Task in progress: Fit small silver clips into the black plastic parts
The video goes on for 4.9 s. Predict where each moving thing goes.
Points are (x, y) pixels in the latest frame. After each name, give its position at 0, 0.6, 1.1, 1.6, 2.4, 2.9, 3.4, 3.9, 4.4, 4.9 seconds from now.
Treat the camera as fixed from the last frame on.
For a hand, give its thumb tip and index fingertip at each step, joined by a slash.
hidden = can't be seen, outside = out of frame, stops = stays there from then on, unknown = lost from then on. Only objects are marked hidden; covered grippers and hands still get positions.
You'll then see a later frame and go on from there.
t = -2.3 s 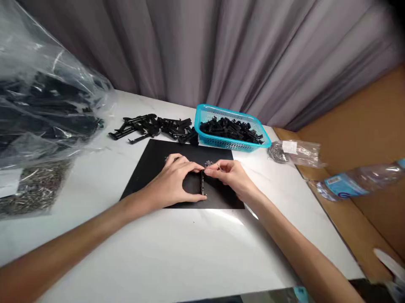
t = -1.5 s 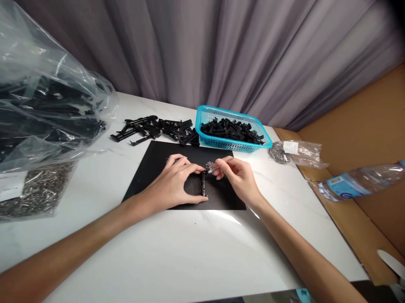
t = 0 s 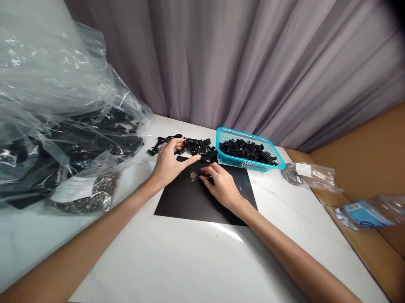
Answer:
black plastic part: hidden hidden (203, 164) (214, 184) (216, 185) (216, 184) (217, 183) (216, 185) stops
thin metal pin: hidden hidden (215, 187) (227, 193) hidden hidden hidden hidden hidden (224, 194)
left hand: (198, 156)/(186, 141) (201, 162)/(193, 147) (207, 175)/(203, 155) (215, 197)/(221, 174) (214, 193)/(222, 175) (215, 193)/(221, 175) (216, 192)/(222, 175) (216, 192)/(218, 177) (219, 199)/(217, 178) (217, 197)/(213, 179)
right hand: (203, 176)/(199, 172) (199, 189)/(194, 183) (215, 184)/(209, 186) (225, 192)/(221, 195) (219, 195)/(216, 197) (218, 195)/(216, 197) (218, 194)/(217, 196) (216, 193)/(219, 195) (237, 178)/(230, 187) (231, 185)/(228, 192)

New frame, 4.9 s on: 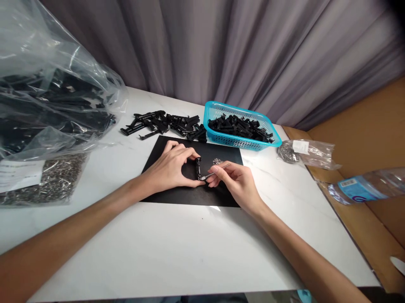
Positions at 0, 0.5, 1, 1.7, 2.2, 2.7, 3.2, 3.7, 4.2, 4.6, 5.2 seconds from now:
black plastic part: hidden hidden hidden hidden hidden (167, 141) (175, 141) (183, 140) (194, 151) (198, 165) (199, 164)
left hand: (202, 181)/(198, 161) (200, 181)/(198, 162) (201, 177)/(199, 158) (144, 135)/(142, 132) (158, 139)/(155, 140) (173, 141)/(170, 139) (180, 143)/(182, 138) (190, 148)/(188, 131) (203, 162)/(201, 143) (202, 178)/(203, 154) (199, 173)/(206, 151)
right hand: (213, 166)/(212, 175) (209, 172)/(207, 180) (205, 170)/(205, 169) (257, 132)/(254, 128) (193, 171)/(190, 158) (180, 178)/(180, 155) (190, 174)/(189, 163) (201, 167)/(197, 171) (208, 165)/(202, 163) (213, 163)/(208, 164) (202, 173)/(203, 175)

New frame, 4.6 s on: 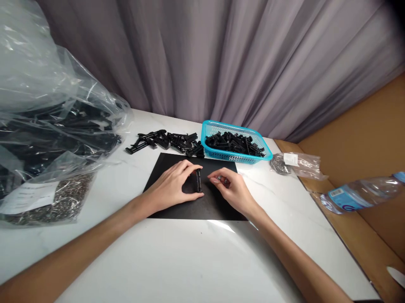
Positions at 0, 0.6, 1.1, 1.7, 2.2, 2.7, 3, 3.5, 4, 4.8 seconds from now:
right hand: (213, 179)/(208, 179) (202, 188)/(204, 190) (201, 191)/(201, 193) (201, 191)/(201, 193) (202, 193)/(201, 194) (201, 197)/(202, 194) (204, 194)/(201, 197) (202, 191)/(204, 194) (203, 190)/(204, 193) (206, 194)/(205, 196)

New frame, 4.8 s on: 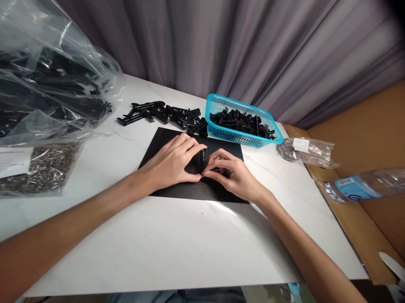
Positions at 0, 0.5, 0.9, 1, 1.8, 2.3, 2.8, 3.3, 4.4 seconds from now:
thin metal pin: hidden hidden hidden hidden (205, 173) hidden hidden hidden (235, 163)
right hand: (206, 174)/(204, 177) (203, 175)/(207, 171) (199, 173)/(205, 174) (210, 162)/(208, 170) (205, 166)/(202, 176) (242, 147)/(238, 159) (232, 163)/(227, 165) (231, 160)/(231, 165) (226, 167)/(226, 171)

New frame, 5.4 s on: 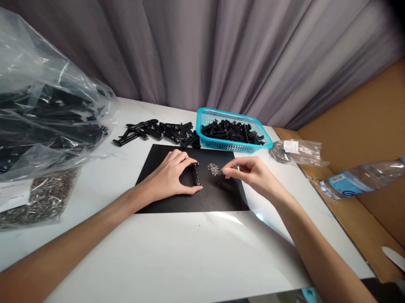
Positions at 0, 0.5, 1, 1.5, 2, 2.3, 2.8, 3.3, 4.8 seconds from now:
black plastic part: (196, 174) (198, 175) (197, 173) (197, 168) (196, 169) (197, 171) (207, 186) (209, 190) (210, 191)
left hand: (202, 188)/(200, 166) (204, 191)/(201, 166) (202, 187)/(200, 164) (201, 179)/(199, 159) (200, 180)/(199, 160) (200, 182)/(199, 161) (209, 198)/(207, 177) (210, 202)/(207, 182) (214, 204)/(208, 183)
right hand: (222, 171)/(224, 175) (240, 153)/(241, 159) (281, 153)/(283, 157) (307, 147)/(306, 150) (302, 149)/(302, 149) (298, 149)/(298, 153) (236, 166)/(234, 168) (217, 179)/(215, 180) (215, 179)/(212, 185)

